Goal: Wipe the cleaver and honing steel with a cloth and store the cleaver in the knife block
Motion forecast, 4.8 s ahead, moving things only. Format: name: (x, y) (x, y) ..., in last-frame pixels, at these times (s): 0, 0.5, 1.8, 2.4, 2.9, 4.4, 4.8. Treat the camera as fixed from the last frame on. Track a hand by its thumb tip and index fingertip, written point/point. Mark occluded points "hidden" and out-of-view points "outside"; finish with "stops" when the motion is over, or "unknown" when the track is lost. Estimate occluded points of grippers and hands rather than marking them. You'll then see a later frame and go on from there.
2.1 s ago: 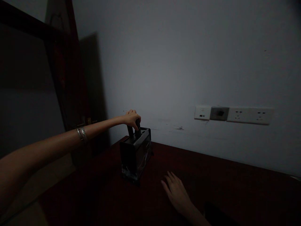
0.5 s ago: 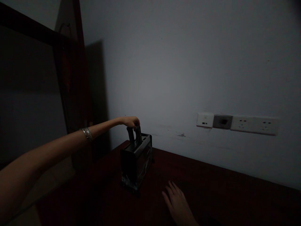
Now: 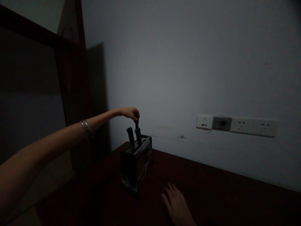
black-handled honing steel: (137, 125) (135, 117) (202, 152) (252, 214) (274, 211) outside (227, 225)
black and white cloth: outside outside outside outside outside (207, 196) (216, 209)
left hand: (137, 121)/(139, 119) (135, 101)/(138, 99) (188, 123)/(189, 115) (226, 186)/(229, 175) outside (204, 195)/(209, 201) (217, 219)/(220, 218)
right hand: (163, 195)/(164, 189) (162, 195)/(164, 189) (202, 170)/(179, 168) (239, 190)/(226, 188) (255, 199)/(249, 203) outside outside

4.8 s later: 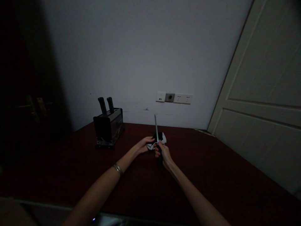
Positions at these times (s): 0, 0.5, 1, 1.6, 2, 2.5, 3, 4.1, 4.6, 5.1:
black-handled honing steel: (158, 138) (157, 138) (156, 137) (158, 139) (153, 142) (155, 137) (158, 135) (158, 138) (156, 139) (156, 136)
black and white cloth: (158, 141) (157, 141) (156, 142) (159, 136) (151, 120) (150, 127) (157, 136) (159, 129) (153, 118) (141, 119)
left hand: (155, 139)/(156, 139) (154, 141)/(156, 140) (158, 142)/(157, 142) (161, 131)/(160, 134) (152, 115)/(152, 116) (149, 123)/(151, 124) (152, 132)/(155, 136) (161, 129)/(161, 129) (153, 115)/(153, 116) (140, 118)/(140, 115)
right hand: (159, 140)/(155, 146) (159, 140)/(156, 146) (157, 142)/(154, 148) (159, 140)/(156, 148) (154, 142)/(151, 152) (157, 139)/(153, 148) (160, 137)/(156, 144) (159, 139)/(157, 147) (157, 139)/(155, 148) (156, 140)/(153, 147)

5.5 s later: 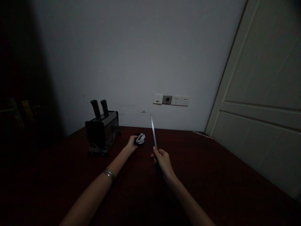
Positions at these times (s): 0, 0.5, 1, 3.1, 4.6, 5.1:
black-handled honing steel: (155, 142) (154, 144) (154, 142) (156, 140) (150, 142) (157, 120)
black and white cloth: (140, 139) (142, 142) (145, 143) (147, 128) (145, 111) (147, 122)
left hand: (139, 138)/(142, 135) (141, 140)/(144, 138) (144, 140)/(147, 140) (147, 129)/(149, 127) (146, 108)/(146, 107) (148, 121)/(147, 119)
right hand: (154, 146)/(153, 154) (156, 146)/(153, 154) (156, 146)/(157, 152) (159, 145)/(155, 154) (154, 148)/(149, 159) (159, 132)/(153, 137)

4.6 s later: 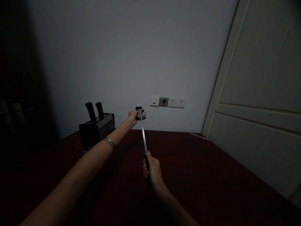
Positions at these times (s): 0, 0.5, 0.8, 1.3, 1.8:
black-handled honing steel: (145, 145) (152, 123) stops
black and white cloth: (141, 114) (142, 125) (145, 132) (152, 137) (151, 137)
left hand: (141, 110)/(141, 109) (143, 124)/(143, 121) (146, 131)/(146, 128) (153, 139)/(154, 135) (148, 137)/(154, 135)
right hand: (149, 151)/(144, 162) (154, 134)/(148, 139) (152, 138)/(150, 141) (154, 144)/(153, 140) (153, 141)/(151, 140)

